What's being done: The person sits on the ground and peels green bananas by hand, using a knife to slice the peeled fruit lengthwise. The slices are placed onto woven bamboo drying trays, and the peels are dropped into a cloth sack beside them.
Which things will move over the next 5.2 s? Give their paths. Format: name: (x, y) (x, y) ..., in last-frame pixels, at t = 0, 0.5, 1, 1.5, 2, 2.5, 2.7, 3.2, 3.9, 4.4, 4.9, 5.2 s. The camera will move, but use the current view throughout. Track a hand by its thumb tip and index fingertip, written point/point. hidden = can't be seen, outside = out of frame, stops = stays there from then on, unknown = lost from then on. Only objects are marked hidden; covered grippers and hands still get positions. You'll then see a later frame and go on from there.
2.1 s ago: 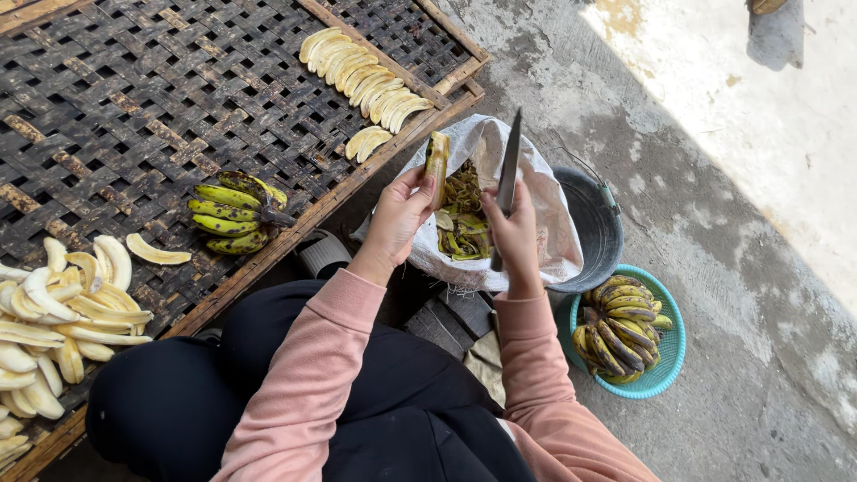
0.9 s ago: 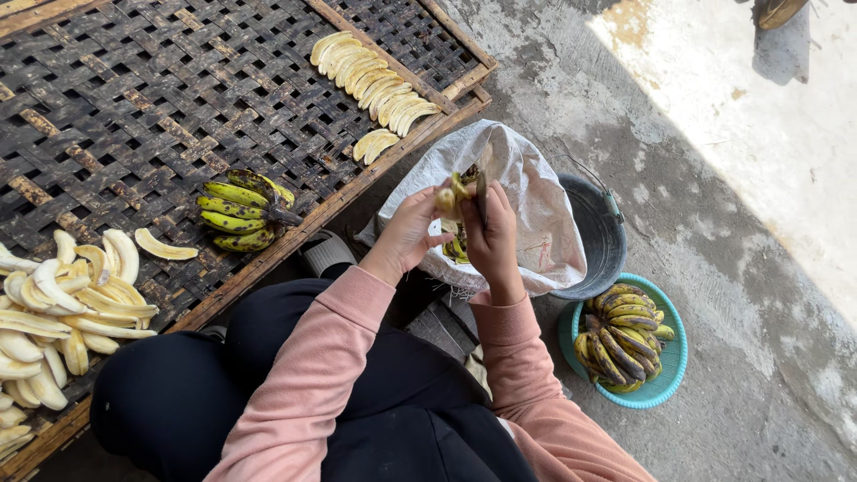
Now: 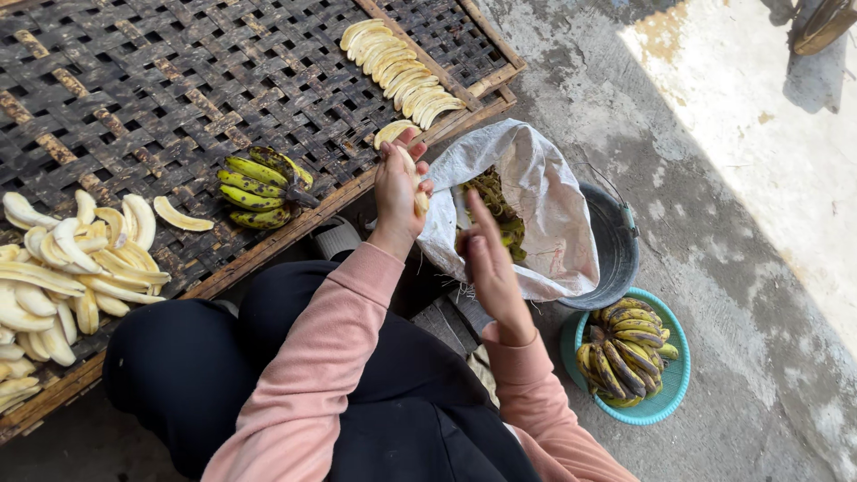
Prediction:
kitchen knife: (510, 195) (414, 212) (415, 185) (434, 150) (537, 152) (552, 167) (551, 170) (564, 184) (554, 186) (552, 185) (567, 190) (567, 183)
small green banana: (411, 179) (409, 193) (428, 201) (422, 172) (376, 107) (393, 131) (386, 133) (384, 117) (405, 125) (388, 121) (377, 118) (377, 118)
left hand: (384, 144)/(410, 136) (380, 144)/(403, 149) (408, 164)/(419, 161) (416, 125)/(449, 144) (369, 122)/(368, 117) (381, 140)/(382, 139) (356, 110)/(359, 112) (365, 111)/(362, 117) (409, 127)/(407, 119) (387, 116)/(377, 102) (235, 180)/(196, 170) (279, 201)/(267, 217)
right hand: (477, 240)/(478, 201) (435, 239)/(429, 201) (437, 219)/(432, 186) (442, 181)/(456, 138) (540, 177)/(572, 139) (552, 192)/(584, 161) (551, 195)/(584, 163) (563, 209)/(592, 181) (553, 211)/(586, 184) (550, 209)/(579, 182) (563, 225)/(567, 191) (566, 222)/(571, 190)

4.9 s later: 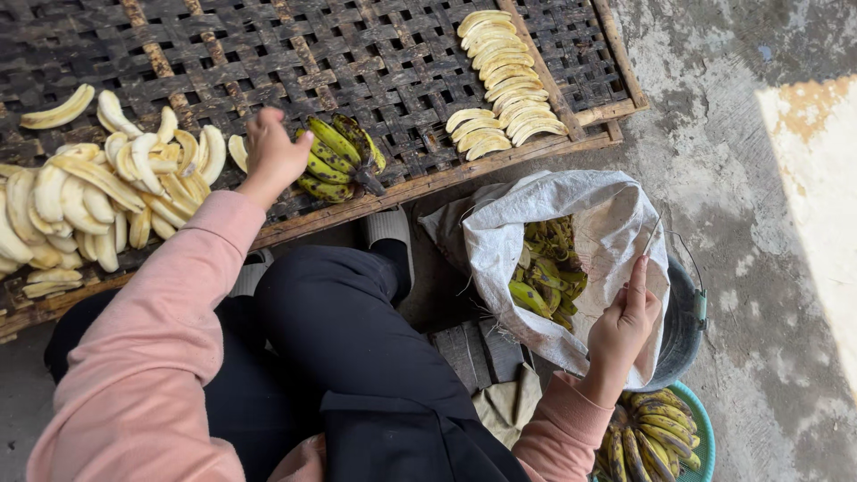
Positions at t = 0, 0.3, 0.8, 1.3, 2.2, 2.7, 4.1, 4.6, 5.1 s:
kitchen knife: (644, 257) (647, 252) (626, 251) (604, 238) (575, 231) (619, 265) (606, 233) (544, 238) (481, 243)
small green banana: (325, 190) (332, 187) (331, 158) (501, 182) (554, 231) (576, 252) (548, 253) (507, 221) (488, 211)
left hand: (309, 135)/(277, 113) (343, 166)/(327, 177) (341, 150)/(325, 139) (501, 161)/(505, 154) (556, 226)/(574, 216) (569, 239)/(594, 235) (554, 239)/(575, 243) (498, 165)/(522, 169) (475, 161)/(506, 161)
right hand: (624, 292)/(644, 259) (629, 291)/(650, 260) (618, 280)/(637, 255) (590, 266)/(614, 242) (572, 263)/(597, 238) (640, 277)/(601, 260) (571, 240)/(565, 240) (598, 265)/(609, 232) (490, 270)/(498, 231)

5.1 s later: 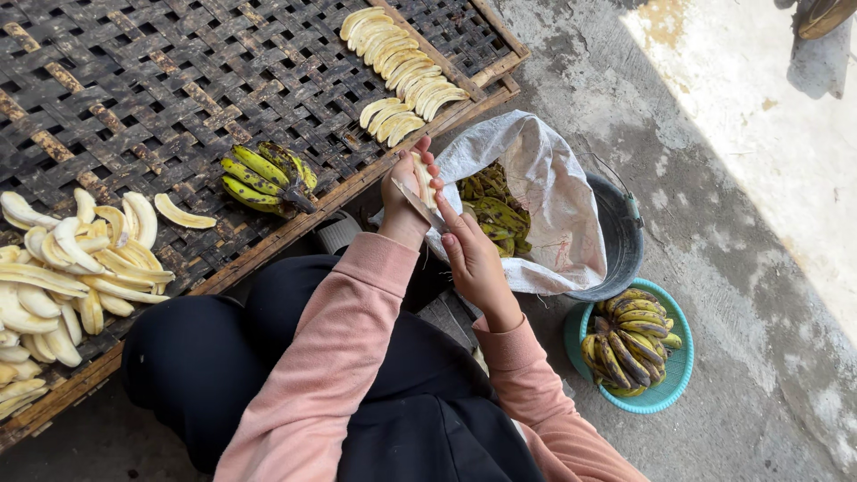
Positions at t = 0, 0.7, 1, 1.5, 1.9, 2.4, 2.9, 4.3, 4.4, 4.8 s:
kitchen knife: (428, 214) (417, 186) (381, 164) (407, 148) (421, 164) (443, 162) (484, 168) (503, 184) (506, 184) (560, 179)
small green banana: (423, 182) (416, 199) (383, 198) (143, 215) stops
small green banana: (249, 195) (249, 195) (249, 195) (249, 195) (255, 185) (226, 142) (465, 163) (474, 162) (480, 168) (498, 185)
bunch of green bananas: (269, 179) (269, 179) (269, 179) (269, 179) (269, 179) (285, 163) (271, 179) stops
left hand: (400, 148)/(428, 138) (415, 167)/(428, 159) (380, 162)/(401, 151) (221, 182)/(173, 168) (308, 182)/(265, 186) (267, 126)/(218, 118) (466, 165)/(471, 136) (472, 161)/(477, 158) (472, 168)/(486, 167) (488, 177)/(503, 183)
right hand: (445, 235)/(439, 198) (439, 214)/(434, 175) (410, 199)/(406, 158) (419, 170)/(426, 113) (435, 191)/(453, 139) (451, 190)/(477, 141) (488, 195)/(509, 149) (494, 196)/(501, 187) (504, 188)/(506, 185) (540, 183)/(531, 174)

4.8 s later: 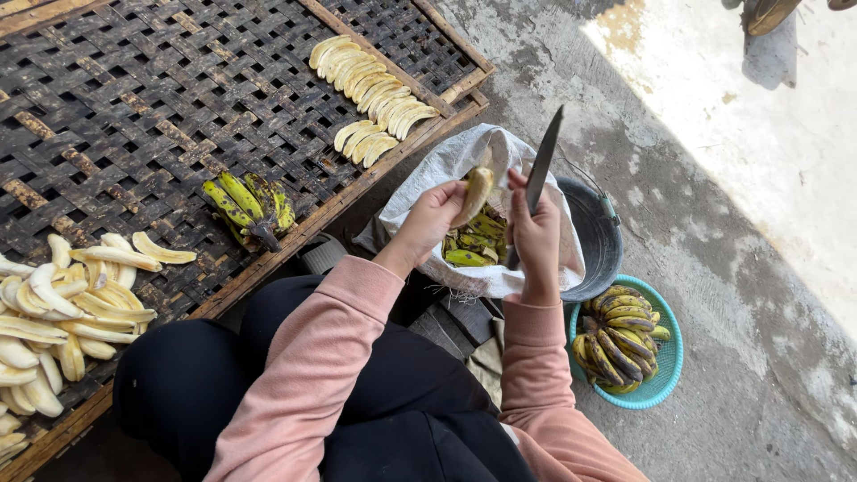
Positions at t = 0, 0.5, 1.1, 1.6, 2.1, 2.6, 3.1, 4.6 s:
kitchen knife: (534, 185) (512, 190) (543, 182) (466, 204) (387, 226) (355, 192) (321, 179) (409, 186)
small green banana: (473, 195) (463, 209) (454, 212) (393, 189) (374, 201) (357, 213) (280, 192) (128, 267)
small green banana: (226, 204) (226, 204) (226, 204) (226, 204) (226, 204) (226, 204) (226, 204) (358, 157)
left hand: (465, 189)/(480, 193) (461, 196)/(475, 217) (467, 220)/(471, 183) (370, 157)/(391, 147) (342, 161)/(368, 163) (351, 176)/(368, 182) (317, 192)/(310, 187) (373, 160)/(356, 140)
right hand: (516, 190)/(506, 182) (478, 207)/(479, 203) (508, 195)/(504, 190) (438, 240)/(436, 198) (405, 246)/(396, 209) (389, 226)/(374, 191) (342, 200)/(338, 141) (419, 209)/(438, 158)

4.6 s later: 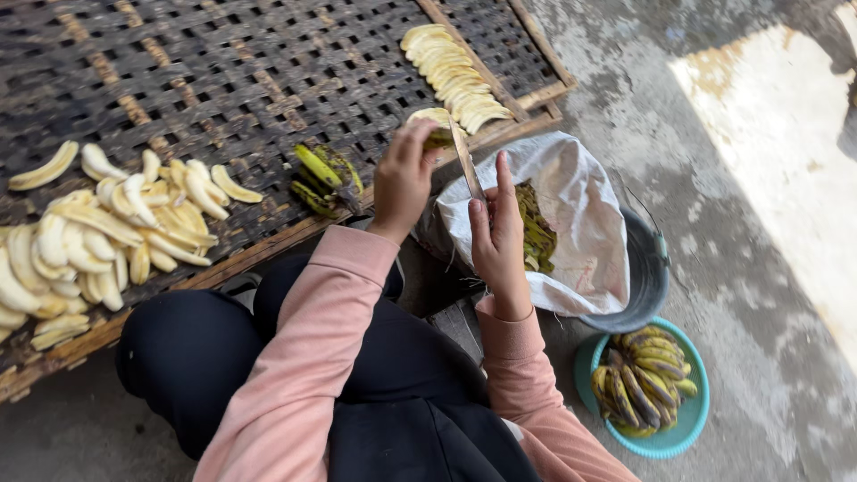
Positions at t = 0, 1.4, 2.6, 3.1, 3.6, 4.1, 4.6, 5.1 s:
kitchen knife: (470, 177) (556, 236) (579, 186) (595, 195) (633, 220) (455, 209) (455, 199) (448, 174)
small green banana: (433, 137) (486, 139) (520, 206) (525, 194) (499, 201) (449, 183) (457, 190) (448, 193)
left hand: (441, 145)/(431, 123) (486, 139)/(481, 115) (515, 198)/(512, 212) (526, 203)/(528, 181) (506, 170)/(517, 185) (424, 141)/(447, 144) (443, 153)/(460, 157) (443, 164)/(463, 164)
right hand: (474, 201)/(505, 156) (577, 224)/(547, 222) (546, 193)/(542, 193) (572, 196)/(565, 196) (622, 211)/(607, 199) (466, 236)/(467, 200) (466, 224)/(464, 194) (458, 208)/(462, 172)

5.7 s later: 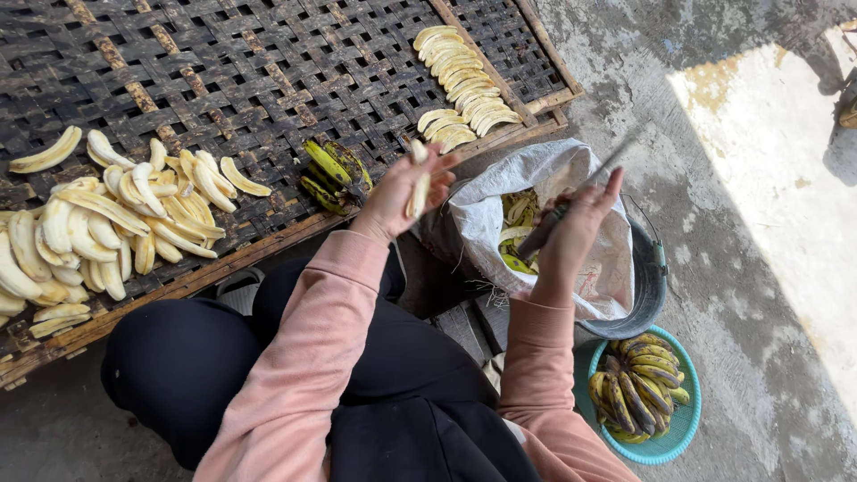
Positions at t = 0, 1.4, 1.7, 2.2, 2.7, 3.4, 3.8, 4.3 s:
kitchen knife: (578, 195) (568, 231) (568, 233) (515, 195) (568, 218) (540, 207) (593, 193) (557, 194)
small green banana: (418, 178) (131, 128) stops
small green banana: (327, 162) (363, 151) (347, 128) (522, 180) (553, 191) (517, 174) (530, 178) (534, 200)
bunch of green bananas: (336, 175) (350, 165) stops
left hand: (427, 156)/(439, 150) (367, 182)/(352, 158) (361, 133)/(337, 113) (493, 182)/(513, 161) (537, 193)/(555, 175) (505, 176)/(509, 158) (513, 181)/(525, 175) (510, 195)/(520, 202)
right hand: (589, 197)/(594, 186) (583, 228)/(585, 210) (579, 232)/(591, 210) (516, 223)/(551, 183) (590, 218)/(558, 218) (525, 214)/(532, 210) (568, 210)/(581, 196) (540, 200)/(536, 200)

